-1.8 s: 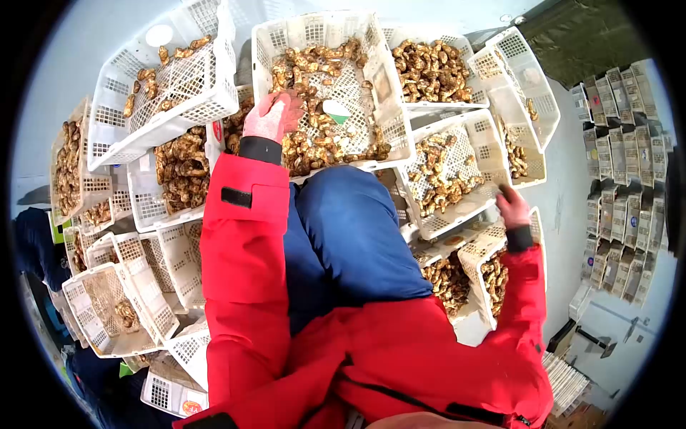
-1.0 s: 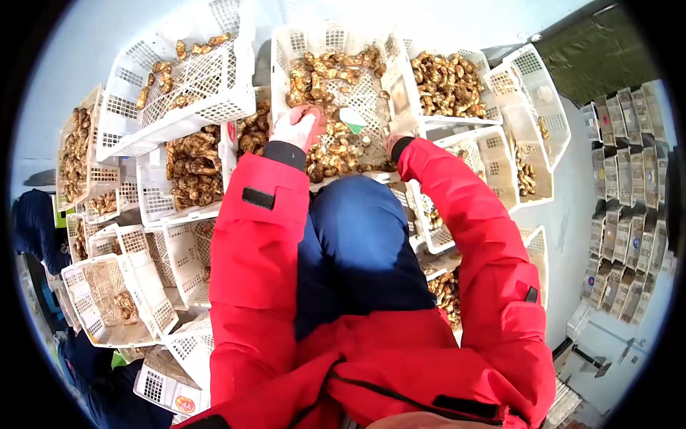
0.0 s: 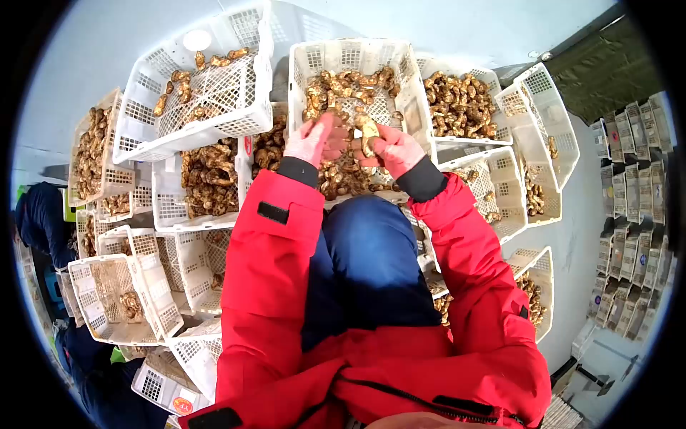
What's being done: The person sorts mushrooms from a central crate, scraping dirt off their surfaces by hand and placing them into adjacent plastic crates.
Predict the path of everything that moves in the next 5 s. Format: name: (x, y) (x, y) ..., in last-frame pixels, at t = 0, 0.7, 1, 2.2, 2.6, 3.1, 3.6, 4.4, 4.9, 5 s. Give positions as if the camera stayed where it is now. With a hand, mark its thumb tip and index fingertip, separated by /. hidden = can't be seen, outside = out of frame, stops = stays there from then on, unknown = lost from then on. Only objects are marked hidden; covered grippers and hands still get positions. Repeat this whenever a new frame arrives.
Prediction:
pale-stemmed mushroom: (368, 131) (222, 66) (206, 92) stops
brown-capped mushroom: hidden hidden hidden (321, 78) (322, 112) (324, 118) (323, 121) (329, 122) (334, 127) (347, 126)
left hand: (328, 117)/(336, 122) (291, 115)/(301, 112) (287, 107)/(296, 105) (286, 111)/(294, 108) (302, 112)/(304, 106) (325, 120)/(322, 109) (314, 116)/(306, 113) (317, 116)/(316, 112) stops
right hand: (375, 142)/(362, 129) (332, 96)/(331, 81) (351, 137)/(351, 133) (319, 86)/(317, 80) (324, 131)/(320, 99) (336, 136)/(320, 115) (328, 139)/(320, 111) (333, 143)/(324, 111) (343, 142)/(332, 112) (361, 140)/(351, 108)

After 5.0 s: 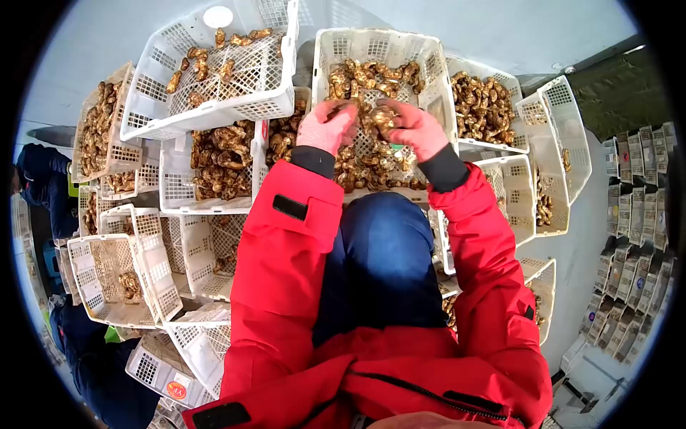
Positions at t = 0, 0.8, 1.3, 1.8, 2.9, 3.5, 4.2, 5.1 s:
golden-brown mushroom: hidden (340, 139) (373, 123) (255, 48) (228, 38) stops
small pale mushroom: hidden hidden hidden (381, 126) (381, 117) (376, 114) (523, 238) hidden
left hand: (351, 108)/(351, 104) (311, 97)/(314, 95) (372, 137)/(372, 135) (263, 67)/(295, 61) (360, 122)/(354, 111) (363, 122)/(362, 115) (331, 104)/(338, 103) (331, 104)/(337, 101)
right hand: (393, 136)/(384, 103) (344, 152)/(349, 144) (396, 134)/(382, 103) (382, 137)/(377, 129) (403, 114)/(387, 118) (397, 123)/(395, 97) (524, 246)/(526, 233) (364, 143)/(357, 135)

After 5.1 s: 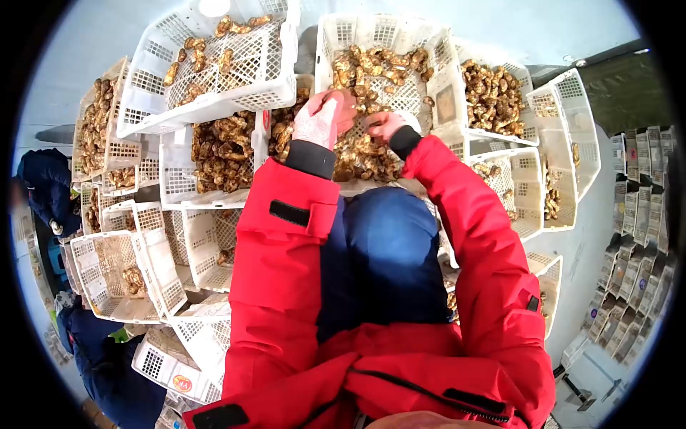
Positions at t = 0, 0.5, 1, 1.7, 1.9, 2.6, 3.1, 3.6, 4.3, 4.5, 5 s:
small brown mushroom: (363, 123) (385, 118) (386, 122) hidden hidden hidden hidden hidden hidden hidden hidden
paper tag, green and white with a yellow back: (408, 119) (408, 119) (408, 119) (408, 119) (408, 119) (390, 108) (395, 110) stops
thick golden mushroom: hidden hidden hidden hidden hidden hidden hidden (376, 133) (376, 105) (375, 111) (368, 113)
left hand: (334, 94)/(341, 91) (368, 114)/(368, 111) (372, 114)/(372, 114) (352, 98)/(361, 98) (345, 97)/(354, 98) (341, 91)/(352, 91) (339, 88)/(349, 88) (380, 124)/(366, 108) (353, 96)/(355, 94) (364, 99)/(362, 95) (346, 97)/(345, 93)
right hand: (370, 134)/(363, 125) (399, 131)/(393, 100) (398, 134)/(399, 98) (443, 154)/(443, 137) (373, 156)/(369, 143) (385, 131)/(379, 125) (376, 151)/(383, 151) (391, 152)/(386, 144) (387, 136)/(394, 128) (387, 138)/(392, 121) (396, 135)/(385, 119)

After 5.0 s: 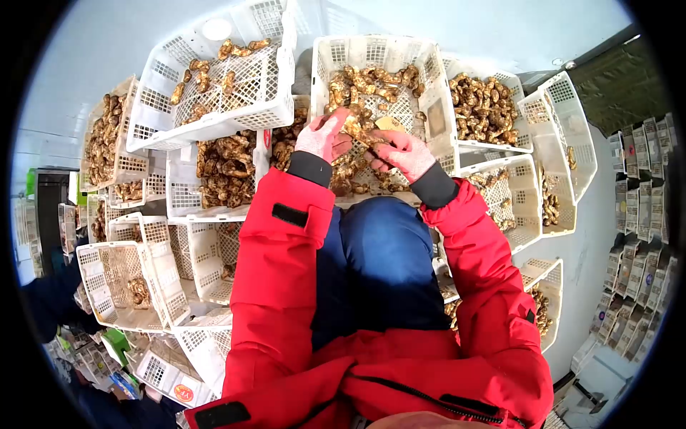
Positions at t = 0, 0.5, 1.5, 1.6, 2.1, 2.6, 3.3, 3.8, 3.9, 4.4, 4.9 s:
thick golden mushroom: (357, 129) (322, 106) (194, 188) (315, 146) (503, 283) hidden hidden hidden hidden hidden hidden
large dark-capped mushroom: hidden hidden hidden hidden hidden hidden (340, 175) (352, 126) (347, 125) (331, 122) (353, 114)
left hand: (336, 114)/(336, 111) (327, 122)/(327, 112) (220, 202)/(214, 177) (330, 171)/(331, 141) (491, 313)/(498, 301) (454, 180)/(447, 158) (274, 129)/(291, 118) (358, 148)/(358, 136) (350, 149)/(352, 134) (341, 143)/(339, 127) (362, 148)/(337, 121)
right hand: (382, 147)/(373, 133) (384, 140)/(373, 135) (393, 142)/(381, 126) (424, 190)/(417, 159) (498, 304)/(495, 289) (488, 284)/(483, 278) (350, 172)/(348, 163) (377, 144)/(365, 155) (371, 146)/(361, 156) (381, 135)/(382, 113) (366, 127)/(350, 104)

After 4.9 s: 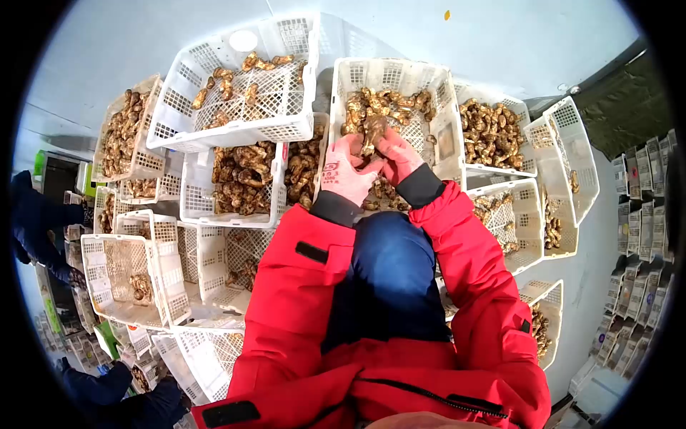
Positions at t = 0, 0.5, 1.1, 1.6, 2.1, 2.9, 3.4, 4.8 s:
large dark-capped mushroom: (373, 133) (405, 126) hidden hidden hidden hidden hidden hidden
left hand: (379, 164)/(358, 138) (334, 140)/(334, 133) (290, 142)/(287, 131) (301, 138)/(303, 130) (306, 138)/(308, 131) (292, 140)/(295, 131) (300, 138)/(303, 129) (347, 142)/(369, 155)
right hand: (385, 146)/(370, 124) (411, 130)/(404, 120) (361, 174)/(357, 165) (342, 187)/(351, 180) (356, 187)/(356, 176) (354, 201)/(349, 185) (350, 193)/(356, 187) (370, 155)/(361, 118)

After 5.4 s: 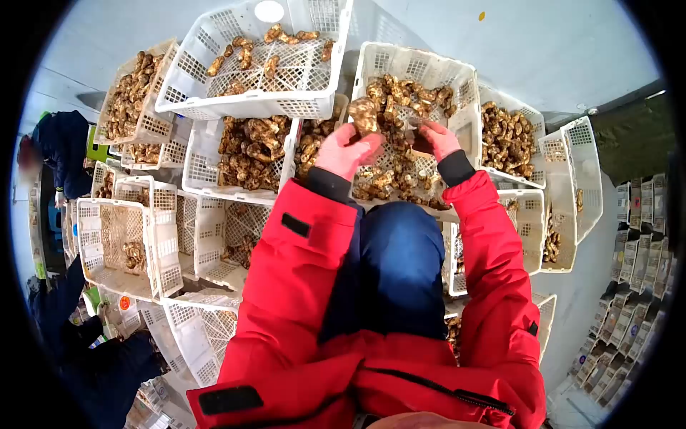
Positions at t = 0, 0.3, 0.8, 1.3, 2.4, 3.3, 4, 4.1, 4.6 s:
large thick-stemmed mushroom: (364, 116) (347, 118) (399, 128) (380, 114) (387, 116) (383, 117) (384, 118) (384, 118) (381, 111)
left hand: (368, 139)/(371, 127) (361, 140)/(351, 126) (377, 139)/(393, 151) (371, 139)/(371, 131) (366, 126)/(383, 131) (367, 130)/(384, 139) (371, 130)/(389, 139) (371, 131)/(388, 140) (371, 131)/(380, 133)
right hand: (423, 128)/(418, 122) (398, 131)/(389, 127) (435, 115)/(400, 90) (396, 134)/(389, 109) (405, 133)/(389, 110) (400, 134)/(394, 122) (395, 134)/(393, 118) (393, 132)/(392, 117) (389, 132)/(383, 110)

